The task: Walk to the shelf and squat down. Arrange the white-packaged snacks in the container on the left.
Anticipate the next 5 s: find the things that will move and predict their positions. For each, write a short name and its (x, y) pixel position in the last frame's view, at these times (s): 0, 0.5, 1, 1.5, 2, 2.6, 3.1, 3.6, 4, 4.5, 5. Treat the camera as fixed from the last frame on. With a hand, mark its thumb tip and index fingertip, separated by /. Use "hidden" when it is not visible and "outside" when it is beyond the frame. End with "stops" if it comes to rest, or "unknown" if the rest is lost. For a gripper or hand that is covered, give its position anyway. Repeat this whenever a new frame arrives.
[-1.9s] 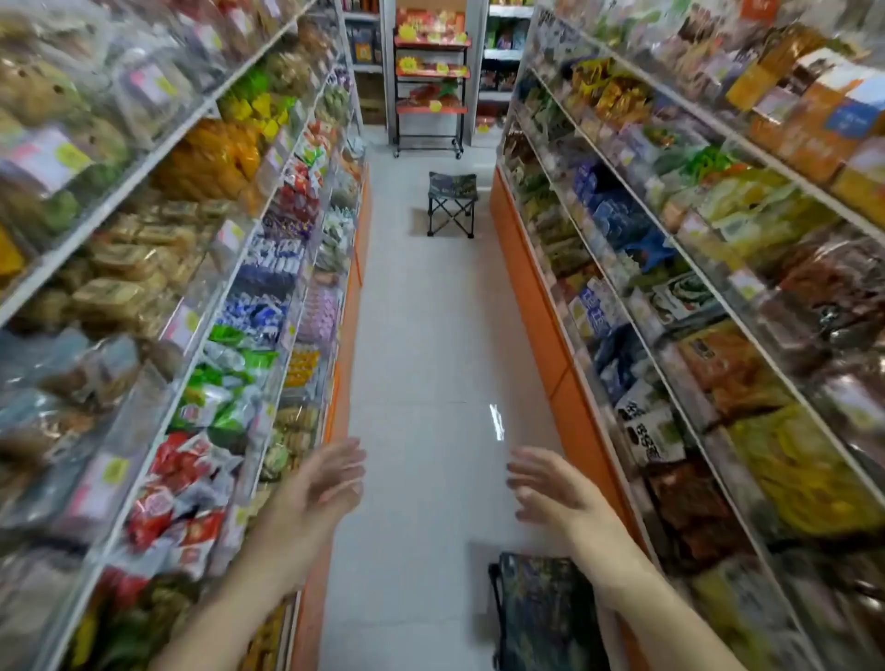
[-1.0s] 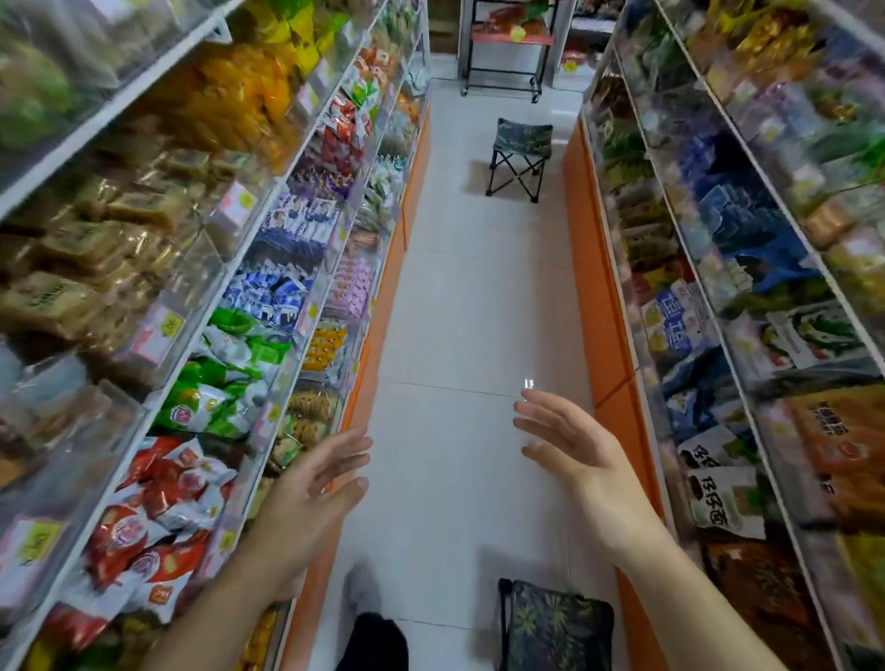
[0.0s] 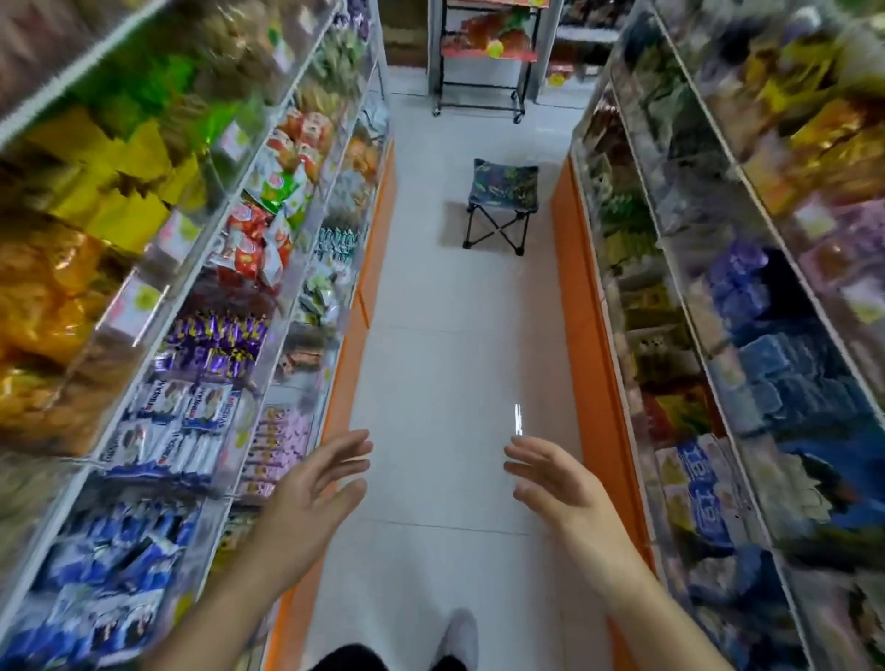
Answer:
left hand: (360, 489)/(366, 441) (355, 274)/(359, 245) (414, 124)/(418, 106) (415, 74)/(418, 57) outside outside outside (400, 76)/(388, 67) (383, 136)/(371, 132) (396, 133)/(385, 126) (378, 142)/(363, 135)
right hand: (523, 487)/(515, 443) (463, 249)/(459, 220) (510, 168)/(506, 150) (489, 43)/(483, 30) (491, 20)/(487, 10) outside outside (401, 64)/(390, 62) (383, 130)/(367, 124) (394, 118)/(380, 108) (387, 122)/(376, 116)

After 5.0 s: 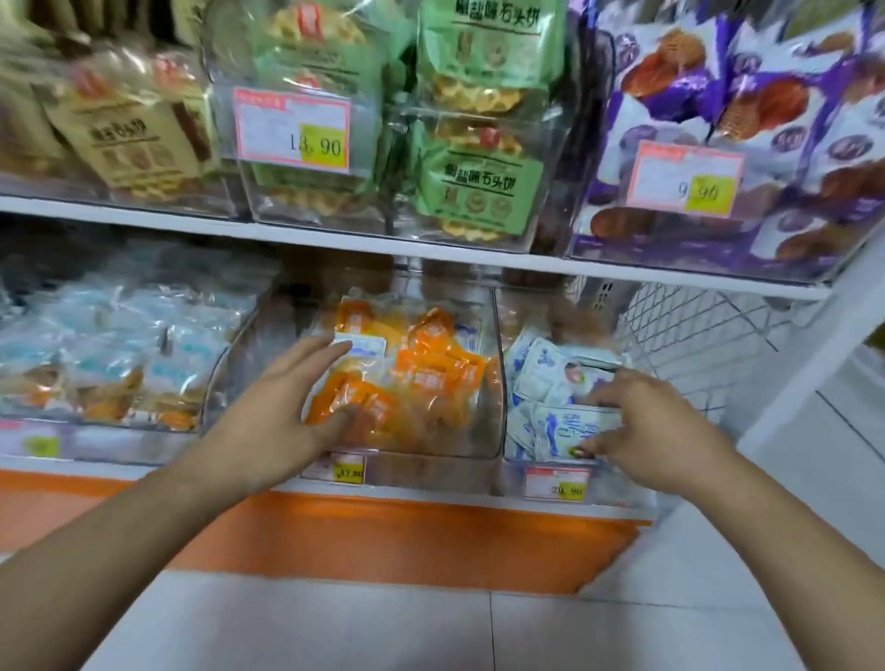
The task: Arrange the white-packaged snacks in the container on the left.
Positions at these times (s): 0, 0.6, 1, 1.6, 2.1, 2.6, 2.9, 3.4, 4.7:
white snack packet: (575, 430) (419, 365) (447, 420) (456, 426) (450, 437) hidden hidden hidden hidden
white snack packet: hidden hidden (559, 432) (564, 432) (459, 384) (454, 422) (456, 422) (447, 442) (447, 442)
white snack packet: (553, 376) (553, 376) (553, 376) (553, 376) (552, 377) (552, 379) (572, 348) (471, 389) (454, 402)
white snack packet: hidden hidden hidden hidden hidden (546, 430) (546, 430) hidden (568, 371)
left hand: (357, 407)/(351, 341) (407, 381)/(403, 360) (449, 410)/(453, 364) (444, 411)/(445, 379) (462, 407)/(459, 357) (449, 428)/(450, 378) (456, 411)/(450, 366) (452, 413)/(450, 371) (450, 398)/(439, 400)
right hand: (577, 452)/(578, 407) (443, 373)/(439, 364) (569, 425)/(561, 396) (579, 450)/(581, 410) (481, 391)/(476, 376) (551, 401)/(554, 356) (571, 348)/(573, 334) (473, 371)/(470, 367) (583, 381)/(580, 376)

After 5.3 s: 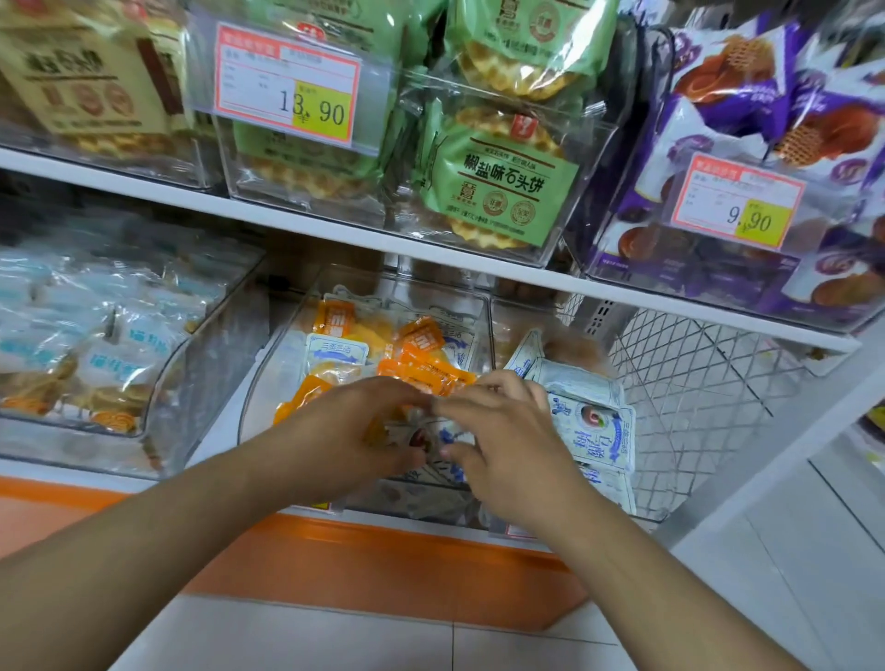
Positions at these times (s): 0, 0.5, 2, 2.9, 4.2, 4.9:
white snack packet: (574, 383) (560, 381) (542, 375) (380, 375) hidden hidden
orange snack packet: (422, 353) (422, 353) (422, 353) (422, 353) (410, 351) (449, 337)
left hand: (427, 452)/(438, 388) (433, 452)/(446, 389) (421, 401)/(422, 373) (382, 375)/(383, 341) (372, 410)/(335, 416) (389, 408)/(389, 382)
right hand: (438, 438)/(426, 402) (548, 420)/(562, 364) (568, 363)/(564, 369) (535, 431)/(517, 402) (428, 365)/(431, 334) (472, 325)/(479, 320)

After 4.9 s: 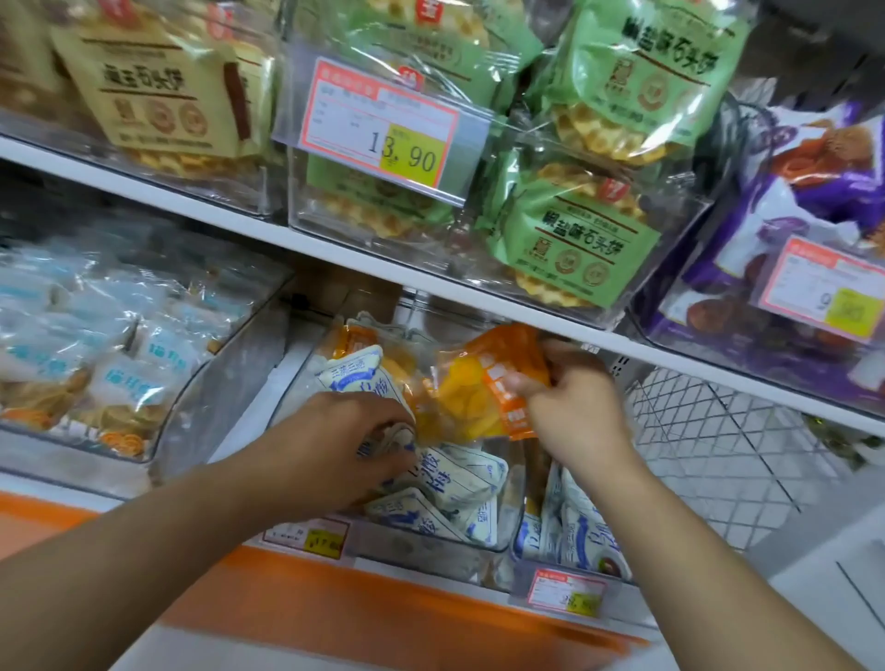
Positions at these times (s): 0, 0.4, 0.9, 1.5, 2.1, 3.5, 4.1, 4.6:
white snack packet: hidden hidden (611, 458) (606, 468) (642, 442) (465, 490) (438, 470) (440, 488)
orange snack packet: (487, 385) (644, 450) (610, 469) stops
orange snack packet: (481, 438) (481, 438) (481, 438) (481, 438) (481, 438) hidden (498, 426) (460, 412)
left hand: (418, 456)/(418, 425) (465, 465)/(466, 423) (489, 471)/(482, 424) (485, 479)/(476, 438) (478, 463)/(479, 423) (495, 473)/(502, 419) (450, 444)/(431, 435) (422, 473)/(437, 434)
right hand: (506, 371)/(513, 366) (650, 446)/(650, 438) (624, 482)/(593, 426) (604, 509)/(597, 440) (667, 437)/(673, 441) (601, 454)/(593, 419) (472, 436)/(466, 394) (462, 407)/(441, 392)

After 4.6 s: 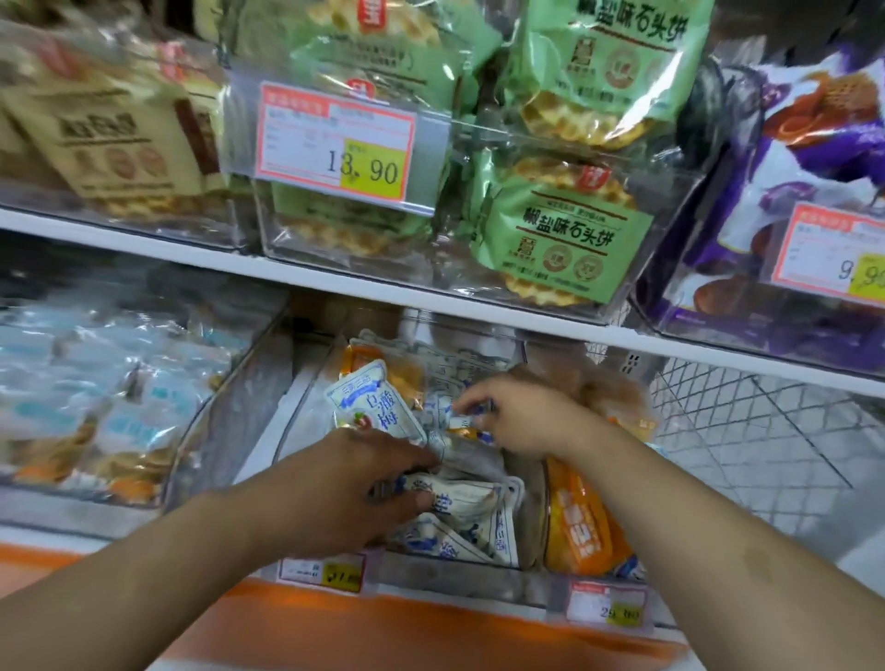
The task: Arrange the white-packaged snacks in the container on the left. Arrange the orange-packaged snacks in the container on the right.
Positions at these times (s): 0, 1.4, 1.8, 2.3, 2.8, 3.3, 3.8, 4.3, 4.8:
orange snack packet: (470, 423) (649, 414) (573, 421) hidden hidden hidden hidden hidden hidden
orange snack packet: (383, 365) (383, 365) (383, 365) (375, 367) (570, 378) (587, 452) stops
orange snack packets: hidden hidden hidden hidden hidden hidden (291, 480) (285, 498) (283, 495)
left hand: (435, 492)/(448, 448) (465, 479)/(461, 442) (389, 455)/(391, 391) (339, 449)/(315, 353) (397, 468)/(399, 388) (395, 451)/(378, 373) (304, 498)/(303, 399) (295, 532)/(284, 382) (296, 523)/(279, 384)
right hand: (473, 417)/(451, 403) (715, 421)/(704, 421) (574, 423)/(563, 395) (396, 378)/(402, 362) (606, 385)/(615, 403) (627, 438)/(624, 402) (344, 450)/(352, 387) (315, 490)/(305, 465) (335, 495)/(318, 492)

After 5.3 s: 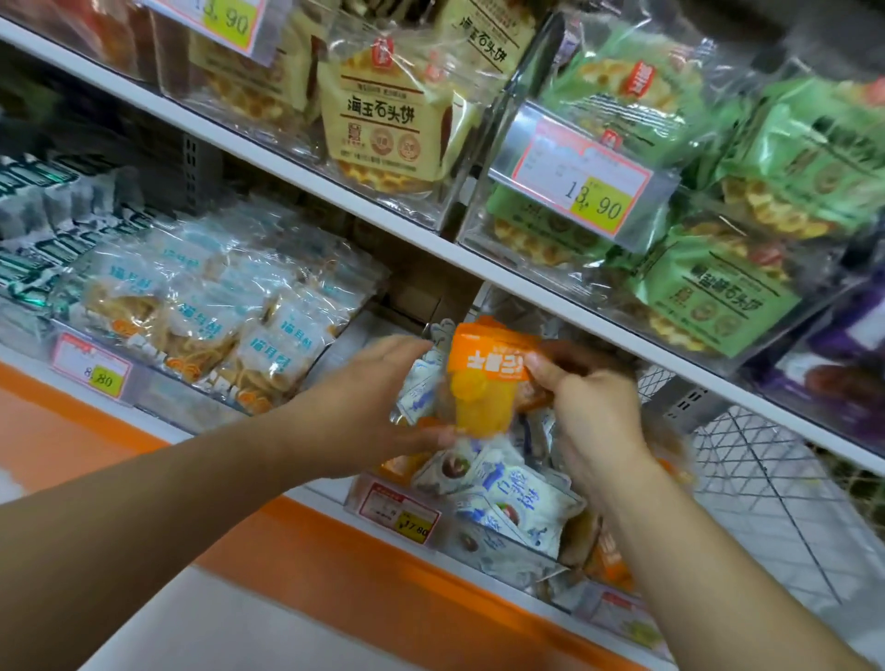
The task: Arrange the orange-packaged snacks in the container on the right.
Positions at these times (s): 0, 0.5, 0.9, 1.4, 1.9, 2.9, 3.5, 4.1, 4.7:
orange snack packets: (488, 375) (597, 423) (745, 487) (738, 498) (640, 461) (632, 474) (632, 474) (632, 474) hidden
orange snack packet: hidden hidden (439, 455) (439, 455) (428, 450) (409, 443) (517, 421) (741, 473) (638, 457)
left hand: (457, 441)/(444, 338) (577, 487)/(558, 375) (700, 515)/(657, 460) (646, 541)/(632, 433) (553, 493)/(537, 398) (408, 462)/(437, 358) (476, 412)/(478, 385) (493, 460)/(497, 389) (434, 487)/(424, 348)
right hand: (525, 360)/(530, 354) (621, 426)/(627, 416) (695, 519)/(724, 448) (720, 487)/(746, 489) (632, 458)/(649, 434) (434, 450)/(414, 423) (540, 398)/(540, 371) (732, 495)/(769, 454) (625, 470)/(652, 416)

